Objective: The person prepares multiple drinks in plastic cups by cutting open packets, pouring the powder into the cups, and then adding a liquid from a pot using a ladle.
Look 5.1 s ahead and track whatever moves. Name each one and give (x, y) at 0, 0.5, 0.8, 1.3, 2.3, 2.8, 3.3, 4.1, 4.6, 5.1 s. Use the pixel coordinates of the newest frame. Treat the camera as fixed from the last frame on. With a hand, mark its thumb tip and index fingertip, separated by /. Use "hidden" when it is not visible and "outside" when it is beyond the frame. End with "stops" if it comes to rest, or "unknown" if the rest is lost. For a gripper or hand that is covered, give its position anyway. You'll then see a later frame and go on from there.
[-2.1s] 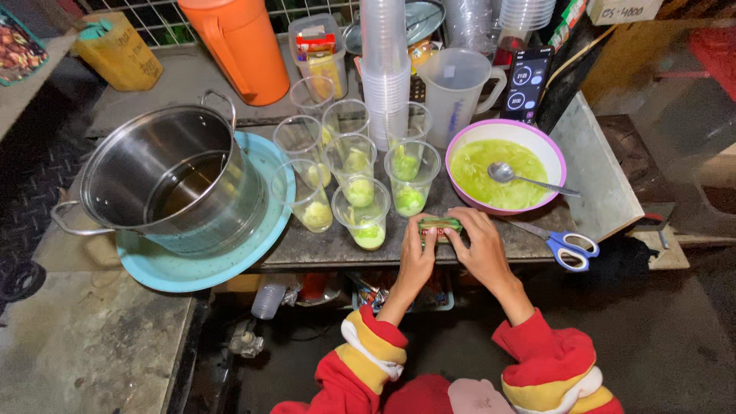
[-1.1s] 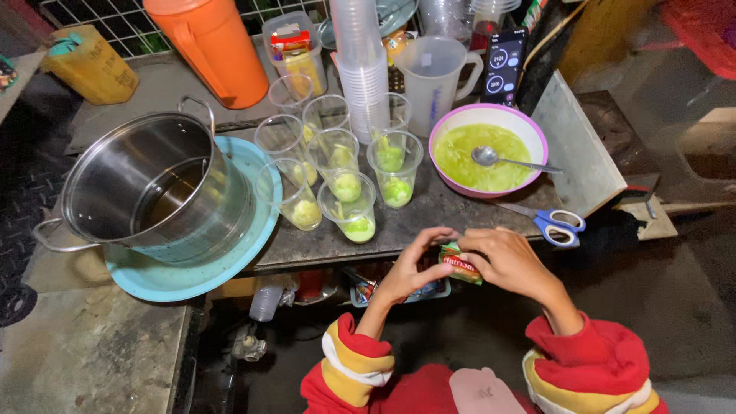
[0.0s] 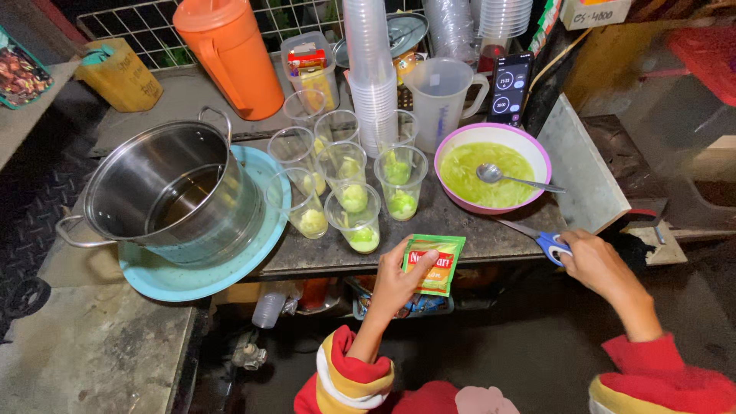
blue-handled scissors: (545, 241) (528, 274) (506, 262) (497, 258) (482, 259) (471, 257) (461, 255) (499, 225) (508, 231) (508, 231)
green NutriSari sachet: (432, 263) (441, 261) (448, 263) (443, 259) (448, 263) (444, 265) (439, 268) (368, 316) (311, 406) outside
green sachet top strips: hidden hidden hidden hidden hidden hidden (447, 240) (435, 234) (418, 235) outside
left hand: (434, 252)/(433, 251) (446, 250)/(443, 254) (456, 258)/(446, 258) (454, 255)/(444, 257) (459, 257)/(452, 258) (458, 256)/(452, 258) (455, 257)/(449, 256) (374, 299)/(374, 301) (308, 395)/(309, 395) outside
right hand: (562, 256)/(561, 246) (524, 298)/(545, 283) (508, 288)/(524, 271) (500, 281)/(516, 269) (478, 278)/(501, 267) (469, 279)/(492, 267) (462, 272)/(478, 263) (505, 231)/(504, 222) (429, 241)/(429, 235) outside

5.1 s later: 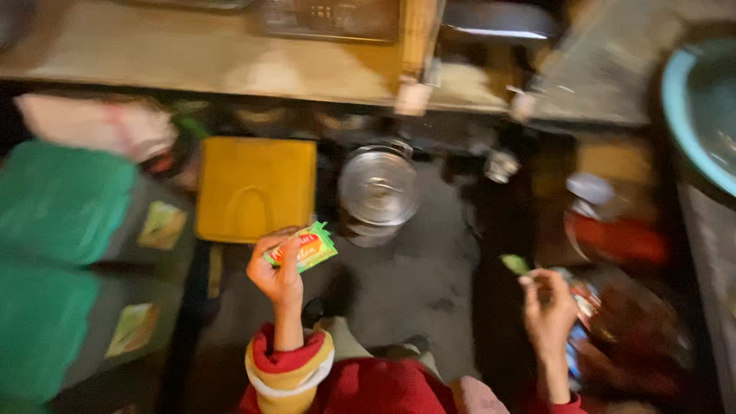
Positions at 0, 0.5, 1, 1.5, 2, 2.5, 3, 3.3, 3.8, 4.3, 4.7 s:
green NutriSari sachet: (302, 248) (6, 313) outside outside (75, 259) (363, 225) outside outside outside outside outside
green NutriSari sachet: hidden hidden hidden hidden hidden (380, 209) outside outside outside outside outside
green sachet top strips: (515, 265) (226, 230) (167, 216) (215, 262) hidden hidden hidden hidden hidden hidden hidden
left hand: (296, 240)/(293, 244) outside outside outside (44, 250)/(49, 251) (366, 223)/(371, 201) outside outside outside outside outside
right hand: (529, 281)/(532, 280) (235, 234)/(239, 231) (172, 225)/(177, 222) (225, 261)/(226, 259) (122, 271)/(135, 236) (371, 246)/(385, 227) outside outside outside outside outside

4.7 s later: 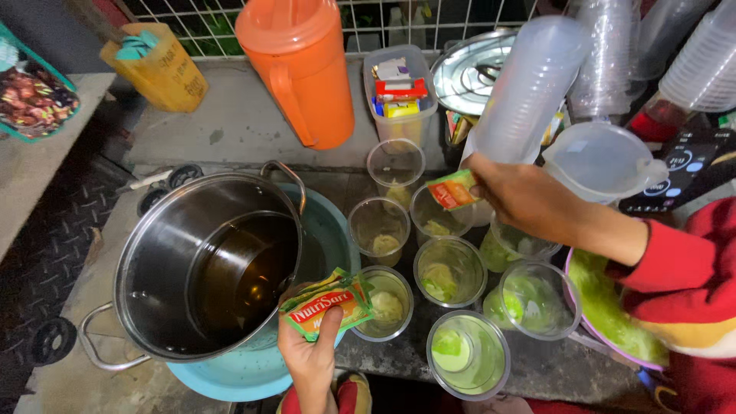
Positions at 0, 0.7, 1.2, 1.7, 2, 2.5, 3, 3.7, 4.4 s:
green NutriSari sachet: (327, 309) (340, 307) (338, 302) (356, 286) (362, 280) (370, 272) (371, 270) (378, 192) (327, 201)
green NutriSari sachet: (453, 191) (443, 205) (444, 214) (443, 217) (443, 217) (445, 215) (471, 198) (448, 186) (469, 198)
green NutriSari sachet: hidden hidden hidden hidden hidden hidden hidden (396, 132) (411, 155)
left hand: (336, 308)/(313, 287) (356, 310)/(332, 287) (350, 304)/(327, 282) (363, 289)/(342, 271) (370, 281)/(344, 260) (379, 275)/(349, 249) (379, 269)/(366, 258) (400, 190)/(383, 179) (333, 196)/(325, 180)
right hand: (484, 193)/(476, 180) (495, 200)/(444, 187) (479, 202)/(473, 208) (476, 210)/(468, 213) (474, 212)/(466, 213) (471, 211)/(426, 192) (484, 183)/(468, 172) (416, 167)/(409, 155) (443, 153)/(442, 148)

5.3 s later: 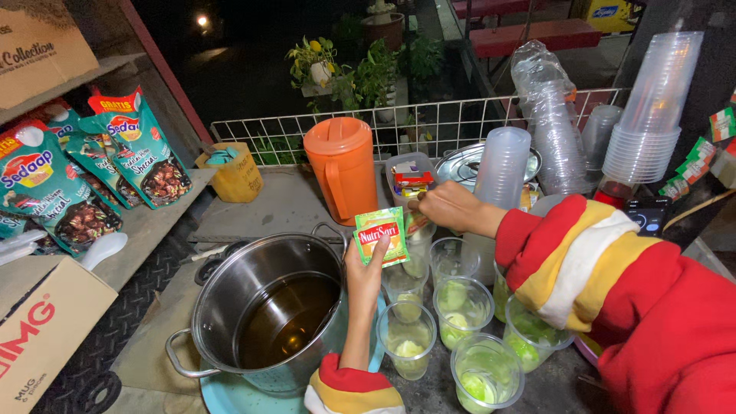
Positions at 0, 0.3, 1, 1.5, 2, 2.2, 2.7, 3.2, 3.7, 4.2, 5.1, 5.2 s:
green NutriSari sachet: (381, 238) (384, 238) (383, 243) (384, 243) (384, 247) (391, 249) (379, 259) (386, 265) (389, 270) stops
green NutriSari sachet: hidden hidden (461, 246) (452, 244) (465, 229) (470, 279) (483, 267) (467, 271) (466, 272) (474, 269) (465, 279) (465, 278)
green NutriSari sachet: (416, 220) (415, 219) (417, 227) (417, 218) (461, 220) (459, 266) (456, 269) (447, 274) hidden hidden hidden hidden
green NutriSari sachet: hidden hidden hidden hidden (395, 221) (405, 222) (418, 237) (416, 257) (417, 263) (418, 266) (418, 262) (409, 251)
left hand: (391, 235)/(382, 232) (394, 237)/(385, 233) (392, 238)/(383, 233) (393, 238)/(386, 237) (393, 239)/(387, 240) (403, 241)/(397, 243) (387, 252)/(379, 239) (395, 257)/(389, 260) (395, 262)/(389, 263) stops
right hand: (426, 205)/(422, 211) (424, 204)/(425, 214) (428, 215)/(407, 204) (425, 213)/(419, 204) (456, 217)/(439, 224) (435, 241)/(420, 248) (432, 244)/(422, 236) (416, 255)/(416, 247) (417, 261)/(412, 250) (423, 253)/(425, 247) (416, 257)/(411, 252) (416, 251)/(410, 241)

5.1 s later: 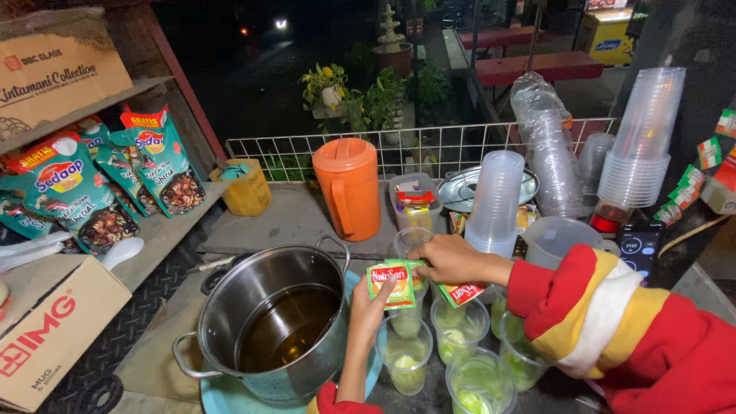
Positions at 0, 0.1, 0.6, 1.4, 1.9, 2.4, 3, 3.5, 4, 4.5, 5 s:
green NutriSari sachet: (391, 284) (390, 283) (390, 291) (409, 309) (406, 326) (403, 332) (406, 335) (404, 336) (407, 334) stops
green NutriSari sachet: (462, 292) (462, 290) (459, 275) (497, 353) (492, 361) (488, 361) (495, 370) (494, 373) (494, 377) (492, 378) (497, 383)
green NutriSari sachet: (416, 274) (408, 263) (452, 236) (454, 357) (453, 364) (449, 365) (457, 375) (454, 378) (454, 381) (452, 382) (457, 386)
left hand: (393, 275)/(393, 275) (392, 275)/(391, 274) (387, 281)/(384, 276) (399, 304)/(390, 282) (386, 322)/(389, 320) (386, 324)/(387, 322) (384, 329)/(387, 323) (383, 329)/(386, 325) (385, 332)/(389, 329) (393, 335)/(391, 329) (399, 336)/(398, 332)
right hand: (414, 268)/(410, 264) (415, 263)/(410, 254) (449, 228)/(447, 238) (430, 318)/(438, 316) (425, 327)/(433, 322) (420, 330)/(428, 329) (429, 337)/(432, 333) (429, 335)/(431, 333) (431, 339)/(435, 339) (429, 342)/(430, 339) (436, 343)/(444, 343)

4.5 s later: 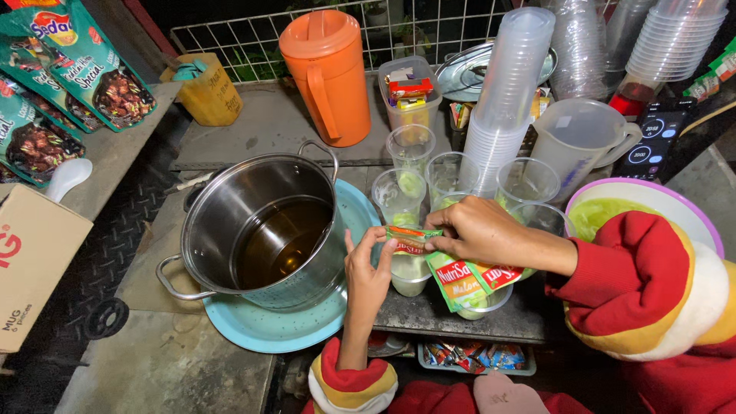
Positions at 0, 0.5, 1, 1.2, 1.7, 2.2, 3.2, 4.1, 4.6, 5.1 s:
green NutriSari sachet: (411, 239) (412, 241) (413, 246) (402, 244) (404, 246) (404, 247) outside hidden hidden outside
green NutriSari sachet: (498, 275) (503, 279) (499, 282) (510, 275) (539, 231) (644, 275) hidden hidden hidden hidden
green NutriSari sachet: (457, 282) (461, 285) (456, 286) (462, 278) (571, 227) (709, 265) hidden hidden hidden hidden
left hand: (393, 240)/(390, 235) (399, 241)/(398, 238) (405, 245)/(396, 250) (405, 249)/(395, 245) (409, 252)/(394, 258) (406, 250)/(397, 246) outside unknown
right hand: (432, 245)/(433, 242) (440, 246)/(448, 245) (436, 246)/(437, 243) (439, 242)/(435, 224) (530, 179)/(519, 185) (661, 222)/(636, 224) outside unknown

